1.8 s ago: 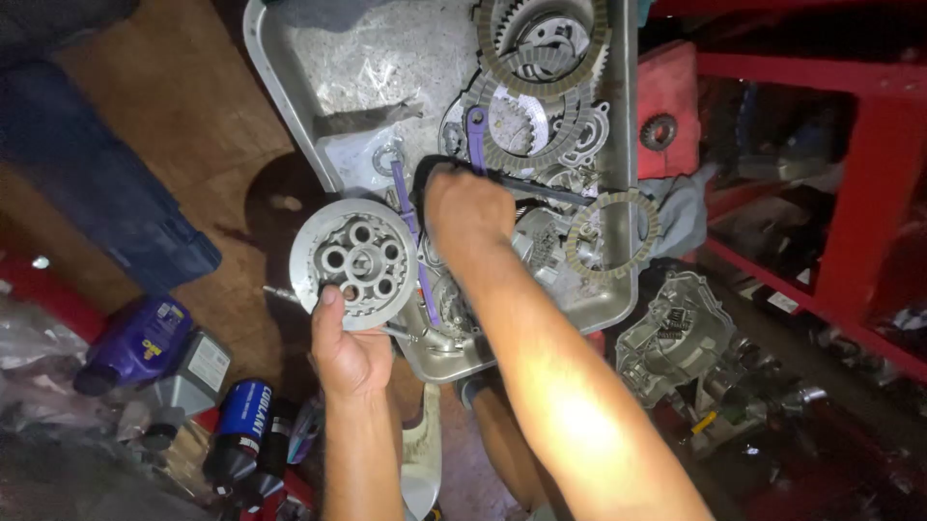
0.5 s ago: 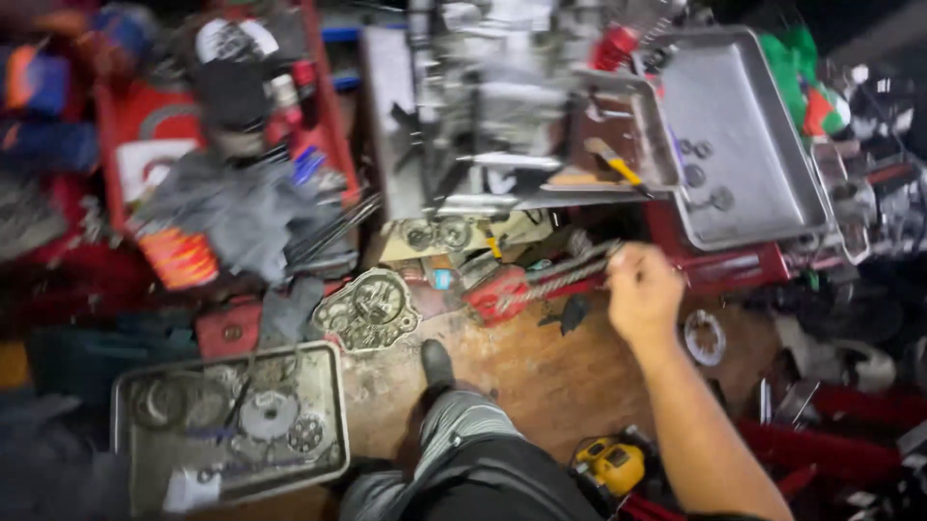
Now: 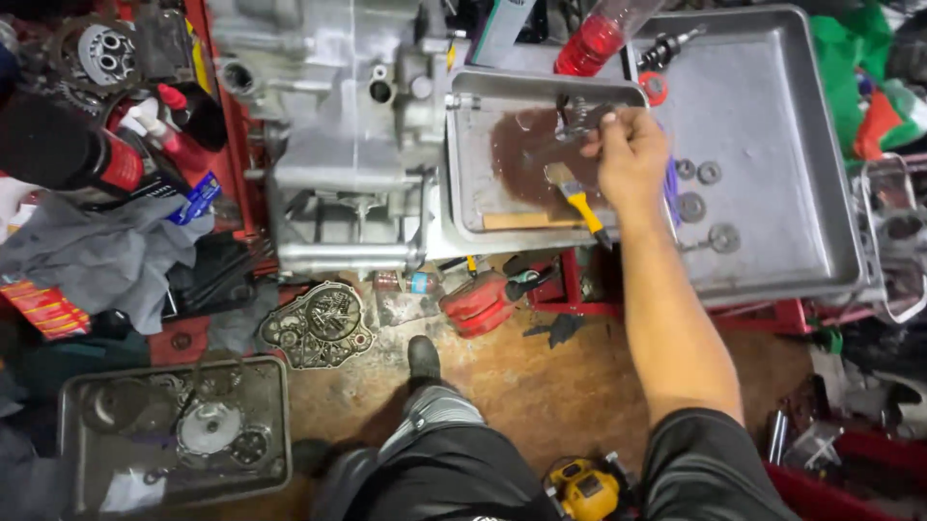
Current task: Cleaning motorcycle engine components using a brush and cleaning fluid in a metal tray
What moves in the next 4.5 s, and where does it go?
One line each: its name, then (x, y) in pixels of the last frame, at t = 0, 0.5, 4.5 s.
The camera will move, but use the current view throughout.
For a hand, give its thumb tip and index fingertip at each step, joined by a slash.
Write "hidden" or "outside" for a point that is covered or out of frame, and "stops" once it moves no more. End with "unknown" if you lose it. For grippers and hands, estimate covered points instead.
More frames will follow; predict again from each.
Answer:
clutch pressure plate with posts: (249, 447) (249, 447) (137, 451)
metal timing chain: (568, 142) (504, 160) hidden
right hand: (616, 118)/(607, 123) (546, 189)/(542, 185) (544, 361)/(543, 350)

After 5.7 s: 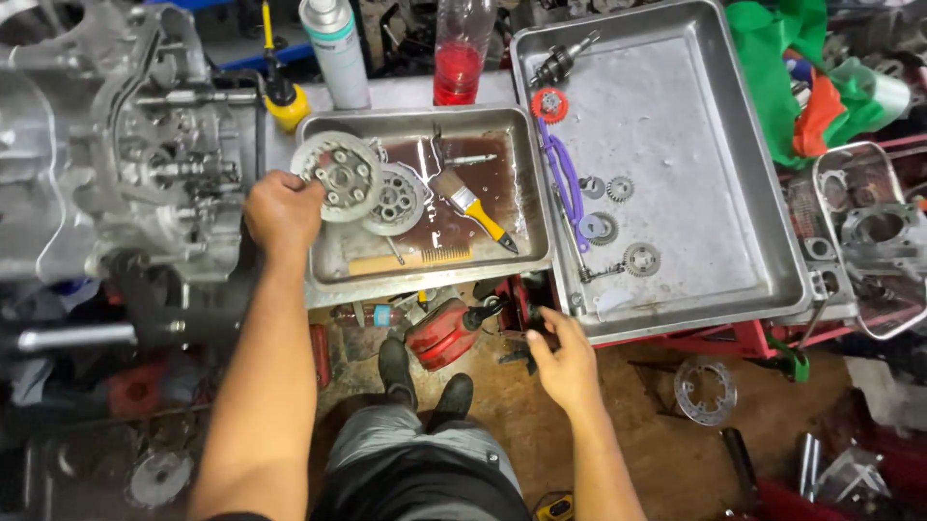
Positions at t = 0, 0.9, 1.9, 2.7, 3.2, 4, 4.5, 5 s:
silver clutch hub with six holes: (394, 200) (394, 200) (377, 202) (379, 205) (386, 182) (370, 202) (376, 213) (385, 209)
clutch pressure plate with posts: (338, 177) (325, 154) (333, 159) stops
yellow-handled paintbrush: (475, 210) (450, 189) (456, 175) (445, 180) (391, 178) (429, 181) (447, 179) (412, 166)
left hand: (313, 188)/(304, 187) (332, 142)/(319, 121) (391, 227)/(347, 187) (390, 227)/(354, 191) (388, 211)/(377, 176) (359, 204)/(355, 187) (352, 237)/(348, 199) (391, 221)/(362, 196)
right hand: (531, 335)/(542, 312) (463, 243)/(467, 213) (443, 193)/(445, 177) (437, 199)/(436, 186) (375, 202)/(371, 186) (427, 197)/(418, 183) (434, 196)/(430, 183) (400, 192)/(389, 184)

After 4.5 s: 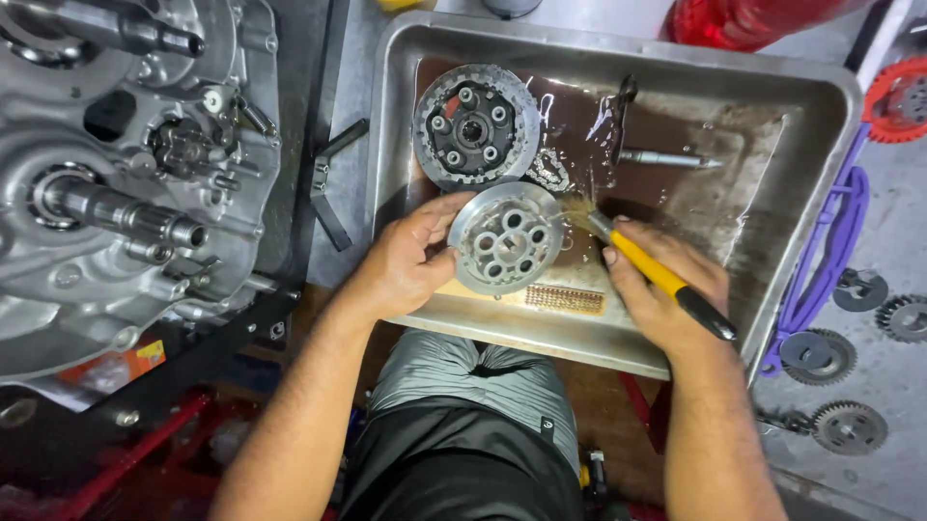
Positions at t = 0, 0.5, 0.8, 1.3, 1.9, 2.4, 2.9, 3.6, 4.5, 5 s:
silver clutch hub with six holes: (507, 239) (523, 233) (546, 213) (529, 215) (516, 223) (509, 221) (511, 215) (516, 213) (517, 229) (513, 228)
yellow-handled paintbrush: (645, 265) (588, 292) (545, 293) (532, 278) (620, 249) (547, 321) (535, 319) (501, 318) (542, 313) (549, 267)
left hand: (460, 255)/(477, 195) (523, 255)/(502, 189) (512, 196)/(525, 186) (542, 241)/(533, 197) (524, 231)/(494, 183) (466, 191)/(486, 173) (467, 183)/(489, 171) (466, 192)/(487, 170) (477, 194)/(494, 175) (471, 198)/(495, 168)
right hand: (607, 251)/(614, 229) (548, 277)/(537, 260) (534, 296)/(516, 276) (523, 291)/(501, 278) (589, 257)/(605, 243) (530, 322)/(530, 308) (514, 314)/(510, 294) (490, 321)/(491, 300) (528, 321)/(530, 308) (525, 274)/(540, 256)

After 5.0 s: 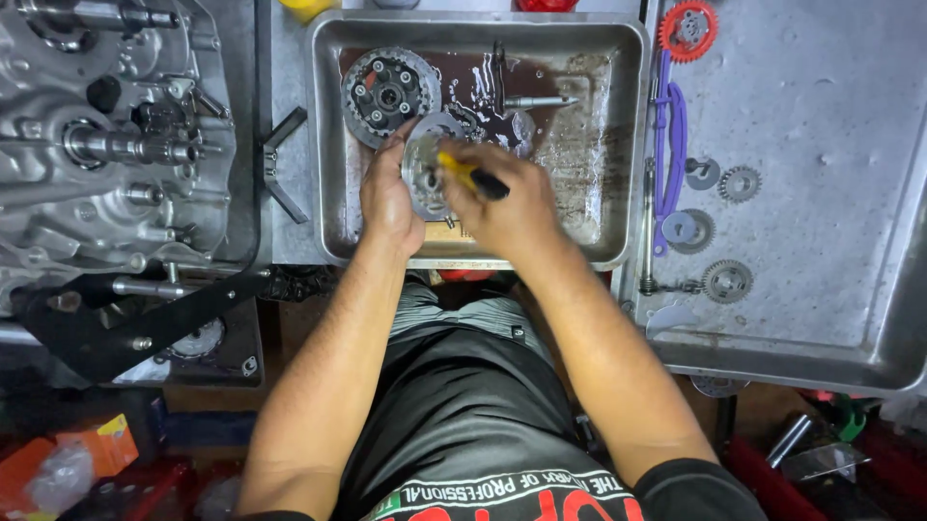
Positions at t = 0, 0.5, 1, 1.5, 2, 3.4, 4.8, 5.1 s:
yellow-handled paintbrush: (459, 171) (473, 163) (486, 188) (487, 180) (497, 190) (452, 218) (469, 142) (473, 138)
left hand: (395, 145)/(409, 121) (404, 147)/(425, 123) (387, 133)/(409, 123) (395, 127)/(414, 121) (381, 132)/(399, 129) (392, 137)/(406, 123) (403, 137)/(423, 123) (389, 135)/(406, 123)
right hand: (442, 178)/(451, 164) (452, 173)/(464, 161) (468, 194)/(468, 183) (473, 186)/(473, 175) (487, 195)/(488, 183) (445, 226)/(438, 207) (455, 157)/(464, 135) (464, 153)/(463, 131)

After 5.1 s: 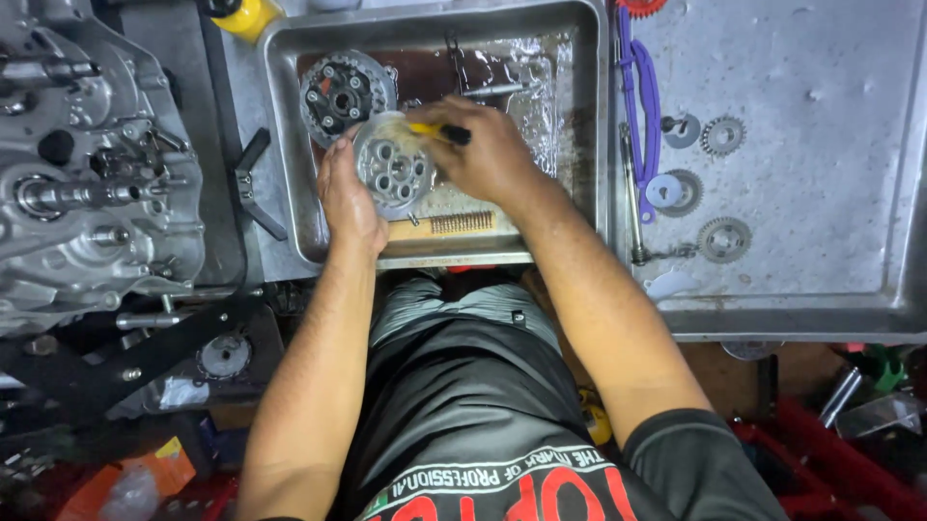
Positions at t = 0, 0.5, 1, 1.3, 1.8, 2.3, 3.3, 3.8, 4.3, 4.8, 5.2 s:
yellow-handled paintbrush: (426, 130) (466, 166) (449, 184) (442, 187) (408, 221) (399, 194) (436, 164) (409, 165) (423, 158) (432, 139) (437, 161)
left hand: (345, 141)/(361, 126) (337, 146)/(351, 129) (333, 151)/(348, 141) (332, 158)/(350, 146) (340, 158)/(355, 146) (336, 155)/(348, 145) (341, 145)/(347, 137) (338, 151)/(344, 145) stops
right hand: (420, 147)/(414, 124) (443, 181)/(438, 163) (422, 189)/(426, 176) (426, 196)/(434, 180) (397, 229)/(388, 211) (380, 207)/(373, 183) (418, 185)/(436, 189) (395, 179)/(390, 156) (400, 171)/(406, 149) (404, 149)/(403, 125) (415, 176)/(419, 159)

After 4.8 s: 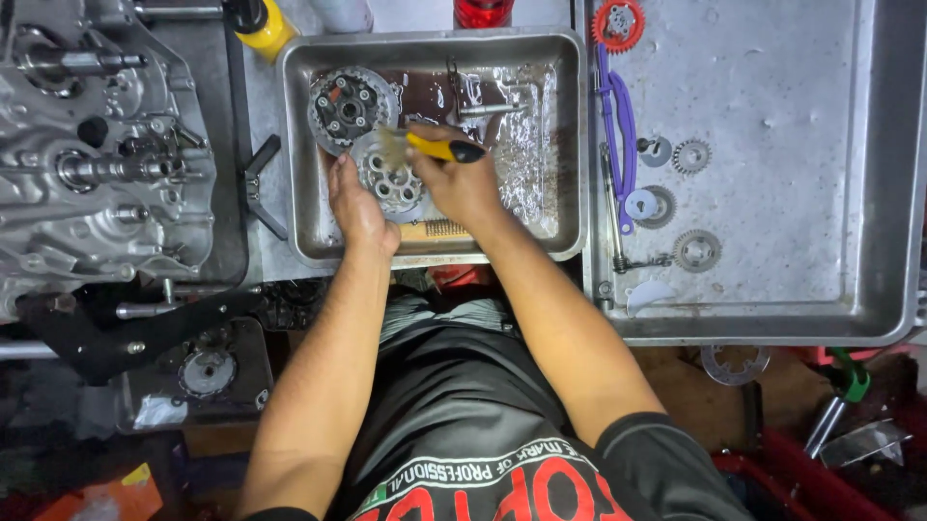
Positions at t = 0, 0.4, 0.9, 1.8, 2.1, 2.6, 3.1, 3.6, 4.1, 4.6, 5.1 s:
yellow-handled paintbrush: (430, 148) (434, 168) (409, 170) (393, 121) (434, 131) (444, 140) (423, 147) (454, 160) (469, 165) (468, 165) (446, 177)
left hand: (344, 156)/(350, 151) (341, 160)/(349, 156) (343, 161)/(350, 158) (343, 158)/(353, 153) (371, 156)/(356, 151) (410, 186)/(363, 158) (405, 186)/(360, 159) (406, 182)/(358, 158) (401, 197)/(358, 166) (400, 189)/(368, 153) (396, 190)/(358, 158)
right hand: (404, 156)/(404, 134) (413, 180)/(418, 165) (412, 189)/(407, 170) (392, 148)/(385, 129) (425, 161)/(449, 164) (432, 154)/(426, 136) (417, 160)/(410, 141) (448, 185)/(441, 161) (445, 174)/(442, 151) (432, 171)/(439, 158) (432, 187)/(420, 173)

